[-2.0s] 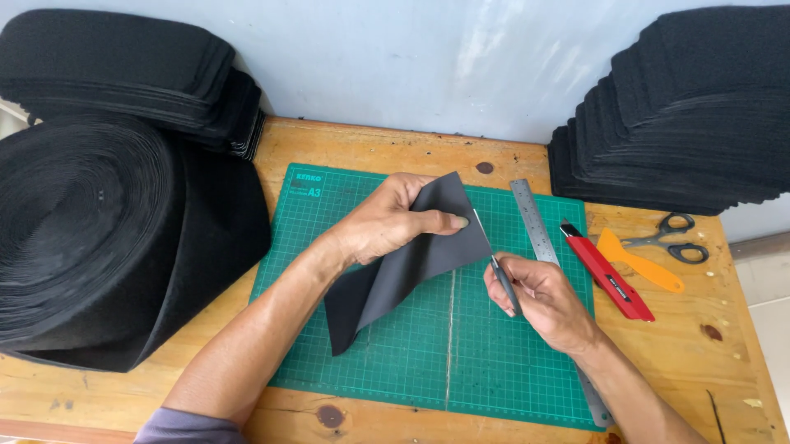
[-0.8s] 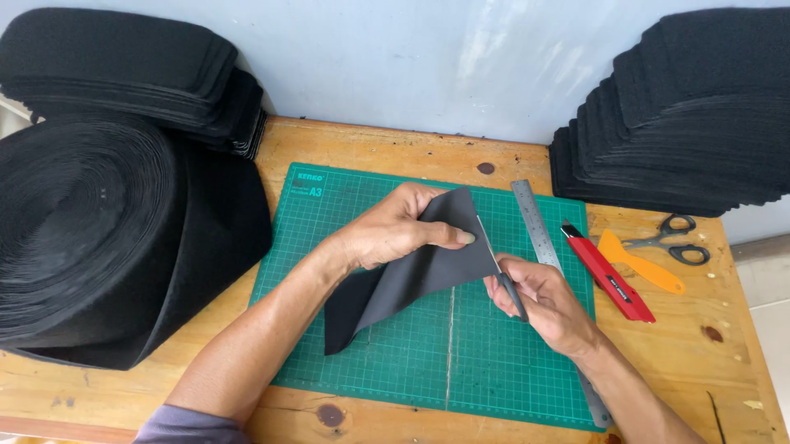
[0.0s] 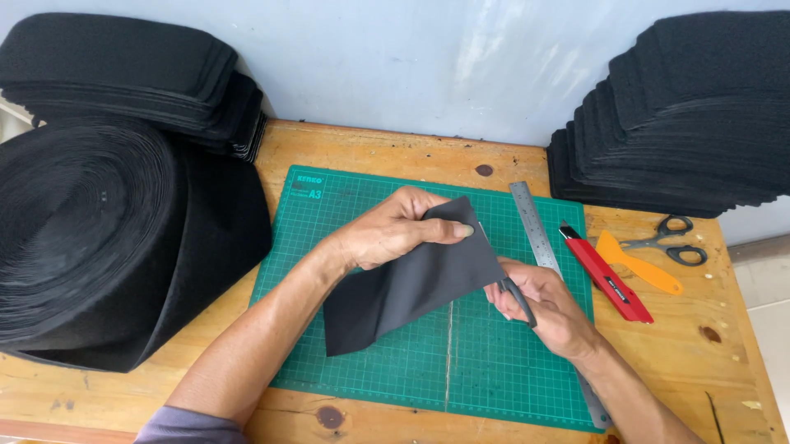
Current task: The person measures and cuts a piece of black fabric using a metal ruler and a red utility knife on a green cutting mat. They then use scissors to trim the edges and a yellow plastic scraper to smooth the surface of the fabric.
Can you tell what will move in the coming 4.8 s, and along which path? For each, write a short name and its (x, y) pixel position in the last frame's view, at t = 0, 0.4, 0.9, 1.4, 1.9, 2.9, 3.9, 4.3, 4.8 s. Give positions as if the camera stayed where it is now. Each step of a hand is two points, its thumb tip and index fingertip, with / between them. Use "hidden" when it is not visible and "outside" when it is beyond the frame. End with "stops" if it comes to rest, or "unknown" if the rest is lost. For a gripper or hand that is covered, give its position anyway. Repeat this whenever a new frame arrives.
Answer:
black fabric strip: (410, 281) (409, 284) (409, 286) (409, 288) (408, 290) (412, 296) (378, 264) (397, 275) (416, 285)
black-handled scissors with shiny blades: (506, 280) (499, 278) (504, 281) (498, 280) (504, 283) (504, 279) (562, 233) (544, 257) (550, 257)
left hand: (462, 229)/(452, 239) (458, 234)/(453, 242) (464, 235)/(462, 244) (468, 239)/(468, 246) (465, 241)/(467, 245) (472, 250)/(475, 256) (425, 229)/(413, 226) (443, 239)/(436, 233) (452, 257)/(458, 229)
right hand: (499, 296)/(502, 315) (485, 298)/(501, 319) (493, 300)/(496, 315) (484, 298)/(505, 321) (489, 305)/(496, 318) (492, 300)/(502, 316) (552, 259)/(580, 254) (552, 287)/(561, 281) (508, 285)/(509, 261)

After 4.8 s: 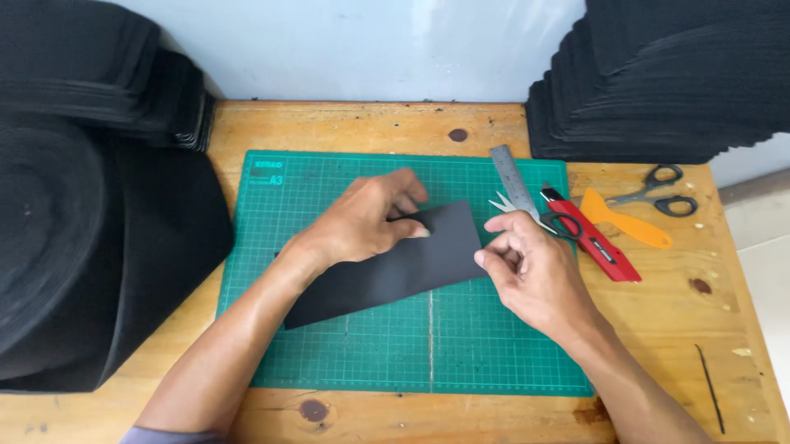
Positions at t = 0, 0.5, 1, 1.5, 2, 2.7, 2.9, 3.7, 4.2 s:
black fabric strip: (386, 268) (379, 271) (355, 253) (303, 149) (372, 256) (428, 286) (422, 284) (416, 288) (408, 286)
yellow plastic scraper: (621, 221) (612, 214) (606, 222) (624, 225) (643, 207) (467, 273) (445, 292) (429, 217) (410, 241)
left hand: (422, 234)/(427, 203) (424, 273)/(415, 202) (390, 216)/(369, 164) (233, 159)/(277, 131) (390, 250)/(393, 217) (432, 359)/(419, 306) (436, 367)/(418, 308) (434, 371)/(413, 312) (425, 373)/(409, 322)
right hand: (485, 257)/(485, 231) (631, 227)/(630, 217) (620, 243)/(626, 220) (622, 243)/(633, 246) (649, 226)/(645, 195) (483, 301)/(461, 262) (463, 326)/(446, 284) (466, 228)/(452, 213) (433, 261)/(423, 240)

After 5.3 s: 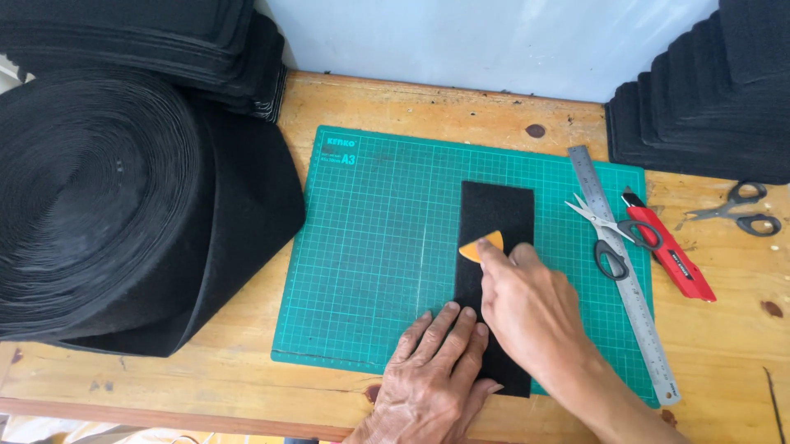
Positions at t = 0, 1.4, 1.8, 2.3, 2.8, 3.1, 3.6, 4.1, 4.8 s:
black fabric strip: (475, 284) (476, 287) (479, 286) (496, 283) (503, 288) (494, 282) (431, 247) (473, 268) (465, 256)
yellow plastic scraper: (483, 248) (478, 215) (487, 225) (520, 285) (547, 184) (583, 239) (577, 258) (523, 301) (510, 311)
left hand: (499, 375)/(483, 327) (491, 376)/(478, 328) (494, 378)/(480, 332) (500, 379)/(483, 330) (480, 358)/(480, 314) (446, 273)/(481, 240) (475, 377)/(461, 300) (522, 420)/(531, 361) (512, 427)/(522, 362)
right hand: (487, 275)/(482, 242) (487, 230)/(475, 215) (497, 251)/(485, 226) (529, 312)/(517, 281) (558, 191)/(555, 191) (595, 257)/(586, 234) (593, 275)/(578, 249) (534, 326)/(517, 297) (523, 342)/(511, 311)

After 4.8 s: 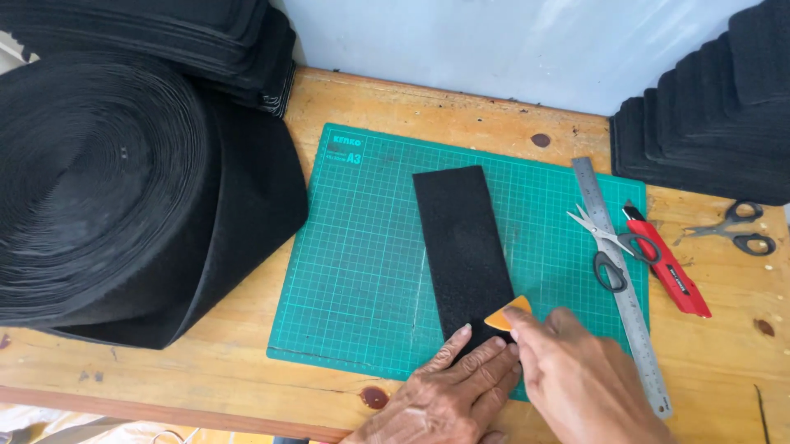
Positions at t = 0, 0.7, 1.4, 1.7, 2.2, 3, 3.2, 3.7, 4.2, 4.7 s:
black fabric strip: (467, 259) (462, 259) (462, 259) (441, 275) (454, 239) (474, 277) (481, 278) (479, 279) (474, 271) (471, 282)
yellow plastic scraper: (509, 316) (479, 314) (472, 320) (431, 218) (426, 251) (488, 233) (484, 170) (503, 211) (489, 275) (468, 202)
left hand: (508, 431)/(520, 367) (489, 440)/(488, 373) (484, 440)/(487, 369) (485, 432)/(488, 369) (473, 426)/(493, 367) (514, 425)/(504, 341) stops
right hand: (521, 347)/(510, 316) (491, 347)/(477, 307) (489, 358)/(471, 316) (444, 235)/(432, 219) (441, 275)/(434, 242) (499, 252)/(486, 226) (503, 175)/(488, 171) (515, 226)/(502, 214) (500, 300)/(486, 270) (481, 213)/(472, 211)

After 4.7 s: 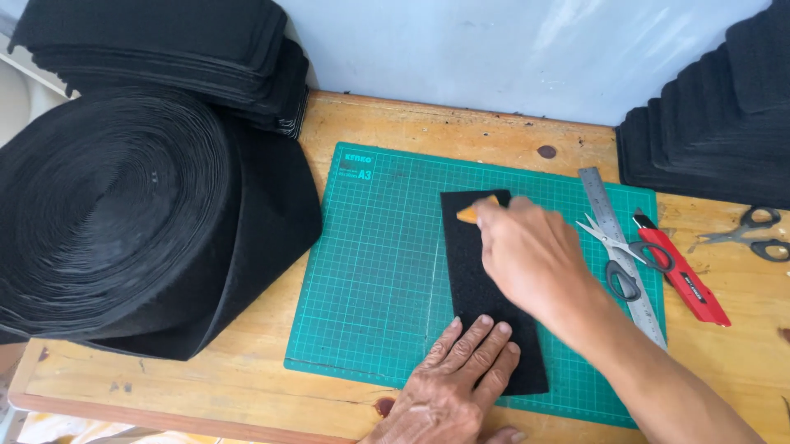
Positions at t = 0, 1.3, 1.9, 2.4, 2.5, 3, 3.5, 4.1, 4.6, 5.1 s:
black fabric strip: (483, 291) (494, 291) (511, 306) (493, 287) (485, 278) (437, 239) (475, 202) (441, 233) (455, 242) (480, 241)
black-handled scissors with shiny blades: (620, 248) (620, 248) (620, 248) (620, 248) (620, 248) (620, 248) (604, 255) (601, 255) (583, 261) (588, 238)
yellow plastic scraper: (476, 212) (472, 181) (578, 275) (785, 297) (760, 294) (760, 311) (760, 330) stops
left hand: (523, 433)/(513, 347) (523, 426)/(513, 348) (543, 257)/(536, 274) (493, 309)/(478, 295) (483, 294)/(473, 290) (419, 191)/(390, 195) (476, 214)/(442, 133) (500, 189)/(439, 164) (482, 197)/(484, 196) (514, 260)/(512, 241)
right hand: (490, 223)/(481, 221) (470, 190)/(478, 165) (551, 277)/(570, 252) (772, 300)/outside (756, 307)/(769, 299) (666, 285)/(683, 262) (609, 284)/(635, 265) (598, 283)/(627, 271) (596, 290)/(612, 257) (563, 264)/(581, 238)

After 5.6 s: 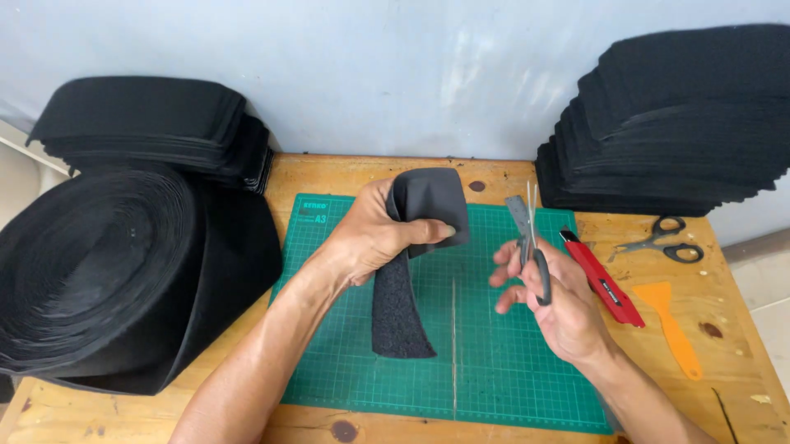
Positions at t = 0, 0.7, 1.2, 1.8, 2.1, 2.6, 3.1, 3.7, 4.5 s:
black fabric strip: (399, 253) (407, 243) (436, 259) (427, 251) (415, 237) (421, 205) (430, 213) (424, 246) (427, 256)
black-handled scissors with shiny blades: (532, 242) (490, 268) (545, 243) (546, 239) (524, 252) (524, 262) (521, 265) (516, 271) (505, 275)
left hand: (445, 233)/(442, 207) (453, 219)/(441, 199) (478, 236)/(467, 216) (468, 223)/(453, 207) (453, 206)/(433, 197) (466, 203)/(437, 196) (473, 214)/(437, 219) (464, 217)/(445, 204) (469, 226)/(450, 209)
right hand: (526, 268)/(510, 270) (496, 297)/(491, 311) (514, 273)/(541, 232) (517, 263)/(548, 239) (524, 282)/(502, 300) (550, 279)/(518, 330) (537, 279)/(508, 328) (519, 296)/(513, 325) (504, 300)/(508, 320)

